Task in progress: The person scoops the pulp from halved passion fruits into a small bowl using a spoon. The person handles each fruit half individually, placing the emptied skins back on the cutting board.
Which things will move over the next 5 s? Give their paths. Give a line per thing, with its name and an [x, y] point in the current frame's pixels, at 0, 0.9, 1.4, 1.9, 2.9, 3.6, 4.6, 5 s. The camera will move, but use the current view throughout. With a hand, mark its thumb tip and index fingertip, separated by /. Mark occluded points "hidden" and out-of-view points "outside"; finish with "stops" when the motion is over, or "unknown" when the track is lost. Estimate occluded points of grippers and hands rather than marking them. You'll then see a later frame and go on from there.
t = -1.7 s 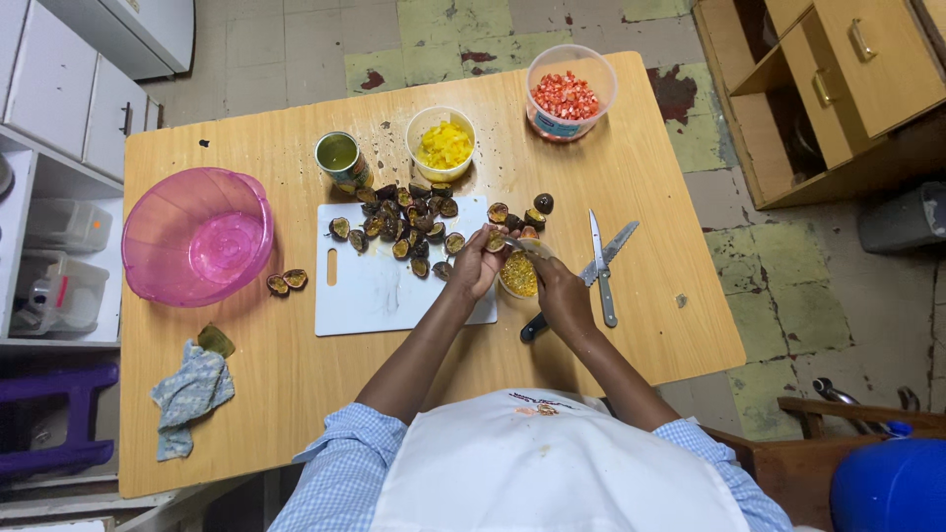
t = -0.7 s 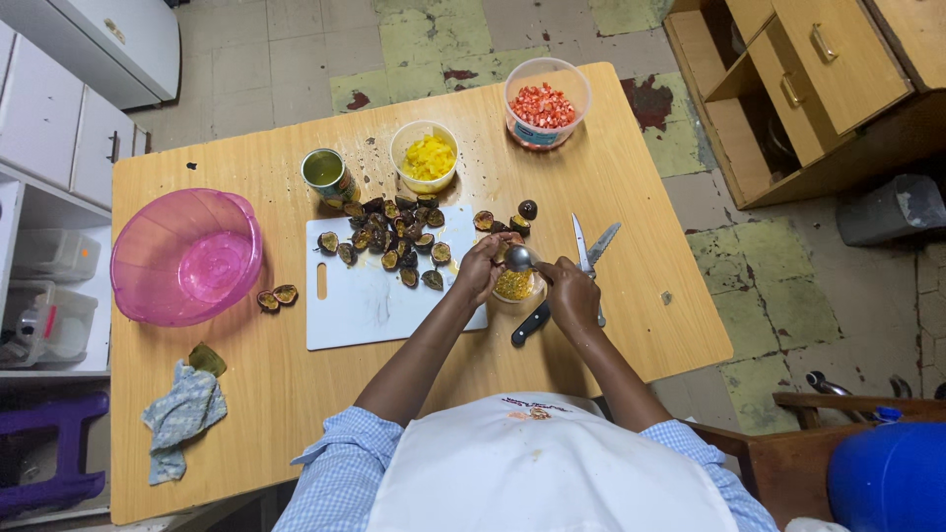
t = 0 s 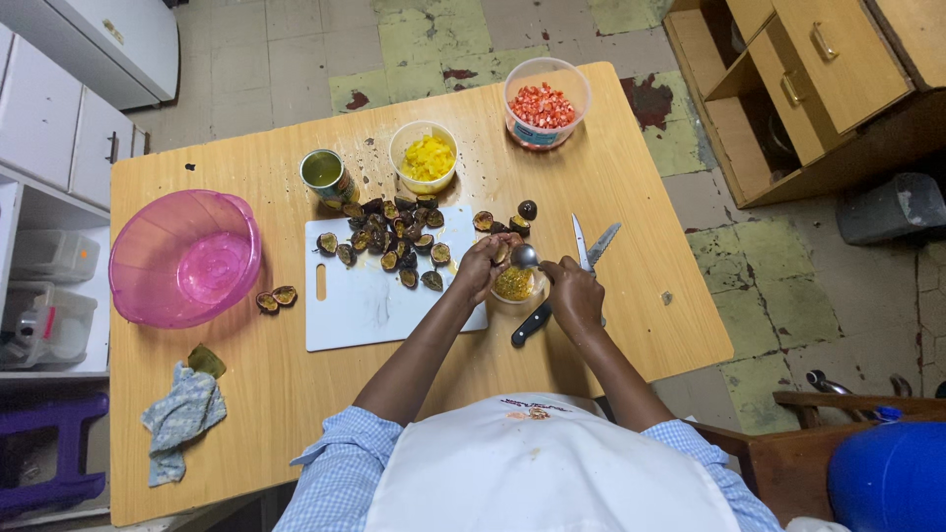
metal spoon: [538, 265] [546, 268] [551, 278] [552, 283] [515, 267] [515, 264] [530, 268] [530, 267]
passion fruit half: [440, 254] [440, 254] [440, 254] [442, 256] [491, 252] [491, 259] stops
left hand: [498, 237]/[510, 232] [501, 239]/[511, 241] [517, 227]/[514, 226] [452, 254]/[450, 252] [473, 238]/[489, 234] [484, 242]/[497, 236] [492, 241]/[508, 238] [500, 241]/[509, 242]
right hand: [551, 273]/[539, 268] [554, 277]/[548, 276] [559, 287]/[555, 284] [561, 294]/[551, 287] [516, 273]/[507, 265] [526, 275]/[525, 273] [537, 273]/[536, 282] [538, 272]/[537, 280]

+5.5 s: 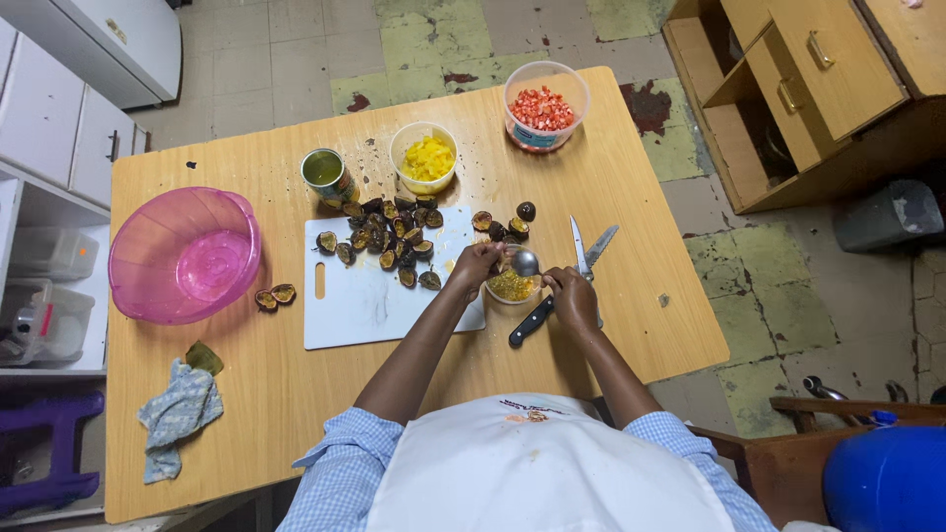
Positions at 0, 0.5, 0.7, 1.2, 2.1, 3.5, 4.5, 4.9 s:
metal spoon: [538, 273] [544, 278] [544, 278] [536, 286] [514, 267] [524, 260] [542, 275] [548, 288]
passion fruit half: [494, 262] [491, 230] hidden hidden hidden hidden hidden hidden
passion fruit half: [423, 250] [423, 250] [423, 250] [425, 244] [500, 252] [499, 252] [505, 262] [508, 241]
left hand: [503, 241]/[507, 247] [504, 221]/[500, 223] [500, 222]/[490, 209] [437, 253]/[437, 251] [487, 238]/[496, 234] [490, 234]/[509, 230] [511, 243]/[512, 248] [522, 238]/[514, 234]
right hand: [544, 274]/[542, 284] [551, 285]/[535, 289] [550, 285]/[532, 287] [540, 296]/[524, 295] [525, 289]/[517, 274] [535, 270]/[535, 272] [548, 278]/[544, 290] [555, 290]/[549, 300]

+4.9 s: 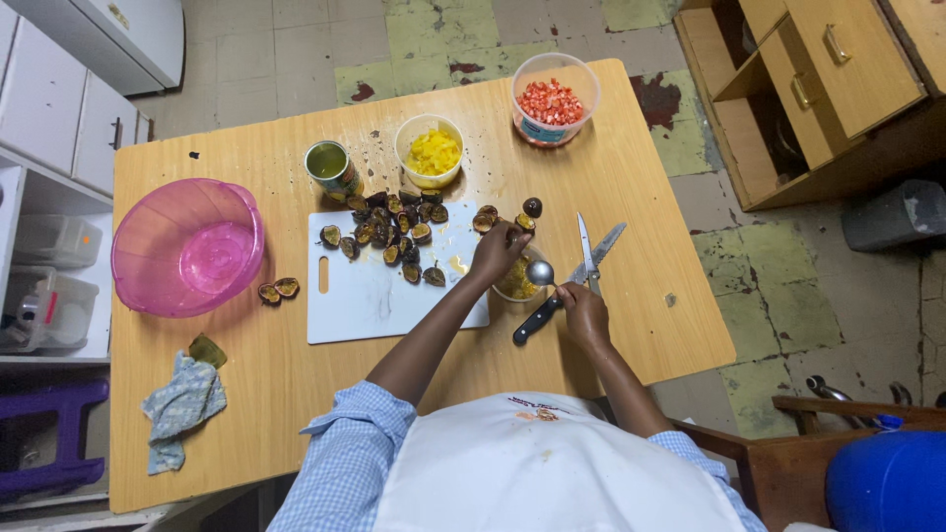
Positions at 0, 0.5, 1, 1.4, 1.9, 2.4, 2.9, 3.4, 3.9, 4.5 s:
metal spoon: [553, 284] [568, 274] [521, 246] [523, 227] [528, 194] [504, 252] [523, 258] [525, 270] [523, 260] [522, 262]
passion fruit half: [433, 276] [431, 272] [444, 279] [442, 274] [448, 275] [481, 249] [508, 240] [507, 242] [499, 248] [498, 252]
left hand: [528, 233]/[520, 229] [443, 271]/[446, 265] [453, 296]/[453, 281] [452, 298]/[452, 284] [457, 292]/[456, 274] [471, 241]/[480, 238] [507, 226]/[519, 230] [501, 225]/[507, 227] stops
right hand: [561, 286]/[554, 296] [563, 290]/[560, 288] [531, 253]/[528, 243] [525, 238]/[527, 231] [531, 212]/[539, 192] [517, 274]/[512, 261] [528, 270]/[517, 269] [529, 278]/[520, 281] [534, 272]/[529, 269] [530, 273]/[529, 273]

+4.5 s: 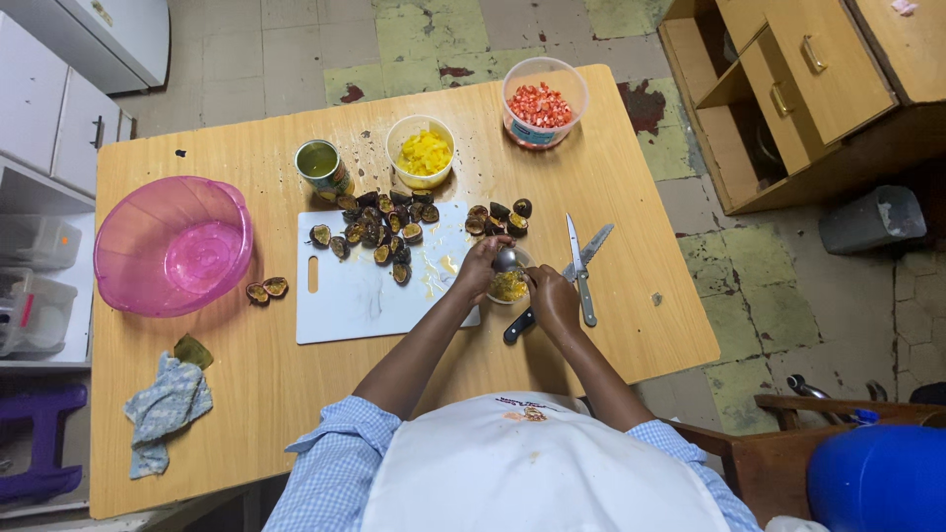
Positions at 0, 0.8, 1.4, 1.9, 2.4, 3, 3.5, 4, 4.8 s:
metal spoon: [519, 267] [537, 274] [547, 278] [548, 289] [540, 287] [496, 267] [513, 267] [529, 258] [529, 261]
passion fruit half: [495, 257] [501, 258] [488, 234] hidden hidden hidden hidden hidden hidden
passion fruit half: [401, 273] [401, 273] [401, 273] [411, 263] [406, 273] [477, 269] [501, 252] stops
left hand: [493, 236]/[507, 236] [495, 242]/[505, 242] [499, 226]/[492, 223] [437, 261]/[441, 249] [428, 287]/[418, 272] [472, 258]/[482, 256] [489, 240]/[501, 237] stops
right hand: [527, 278]/[526, 278] [545, 284]/[542, 285] [557, 285]/[552, 289] [558, 295]/[552, 296] [546, 305]/[542, 298] [507, 293]/[503, 277] [523, 281]/[513, 275] [539, 272]/[534, 266] [538, 272]/[537, 271]

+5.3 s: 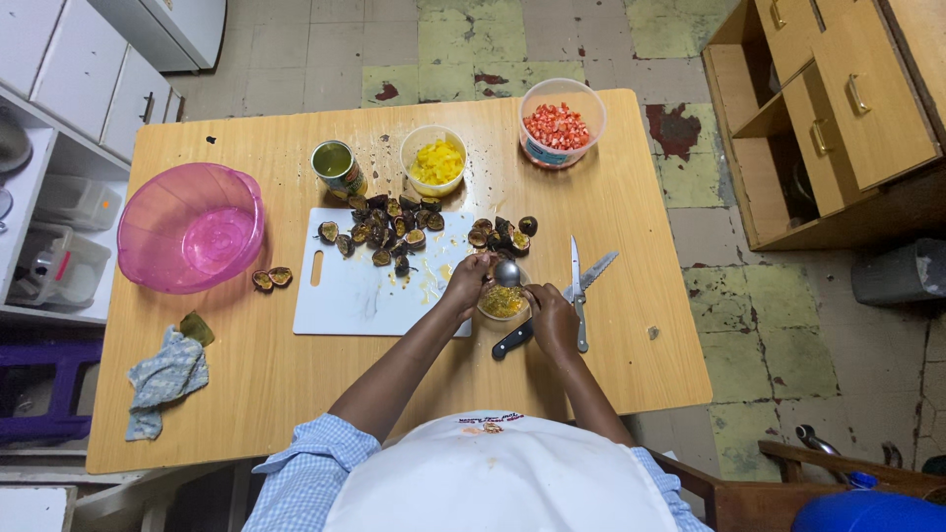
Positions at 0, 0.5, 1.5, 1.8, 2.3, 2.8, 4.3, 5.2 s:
metal spoon: [519, 285] [522, 287] [538, 290] [537, 292] [523, 294] [507, 291] [513, 292] [530, 296]
passion fruit half: [492, 270] [497, 270] [499, 229] hidden hidden hidden hidden hidden
passion fruit half: [414, 239] [414, 239] [414, 239] [418, 236] [417, 238] [475, 274] [494, 279] [495, 280]
left hand: [487, 254]/[494, 256] [494, 257]/[496, 263] [507, 233]/[502, 224] [440, 240]/[441, 227] [425, 252]/[427, 240] [459, 255]/[480, 260] [489, 268]/[502, 267] [493, 263]/[495, 268]
right hand: [525, 294]/[523, 293] [532, 292]/[526, 295] [544, 299]/[539, 301] [545, 299]/[536, 303] [529, 301]/[522, 305] [516, 298]/[509, 290] [518, 301]/[516, 299] [535, 301]/[530, 307]

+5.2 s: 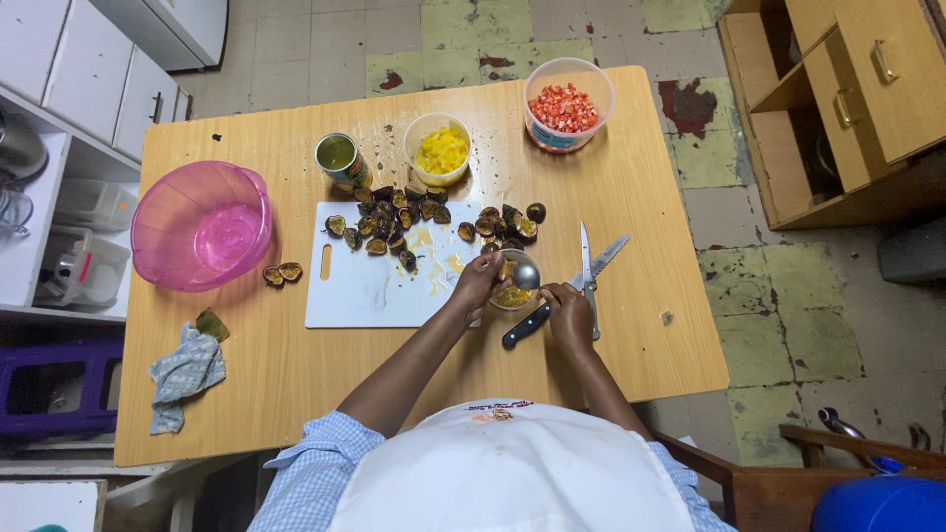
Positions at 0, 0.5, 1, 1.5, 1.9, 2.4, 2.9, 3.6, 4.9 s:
metal spoon: [538, 285] [550, 279] [552, 289] [546, 288] [529, 277] [518, 261] [518, 283] [516, 289] [524, 273]
passion fruit half: [503, 269] [504, 251] [499, 225] hidden hidden hidden hidden hidden hidden
passion fruit half: [440, 214] [440, 214] [440, 214] [443, 214] [462, 237] [503, 248] [507, 259] [507, 267] [499, 265]
left hand: [500, 252]/[503, 257] [522, 251]/[511, 245] [514, 228]/[501, 225] [454, 238]/[458, 223] [452, 232]/[460, 227] [498, 244]/[507, 232] [507, 252]/[521, 250] [505, 253]/[519, 256] [488, 250]/[500, 246]
right hand: [543, 290]/[538, 296] [557, 286]/[552, 292] [560, 292]/[556, 299] [554, 293]/[548, 296] [537, 288]/[532, 282] [526, 280]/[524, 272] [524, 293]/[511, 291] [519, 294]/[511, 297] [527, 283]/[527, 280]

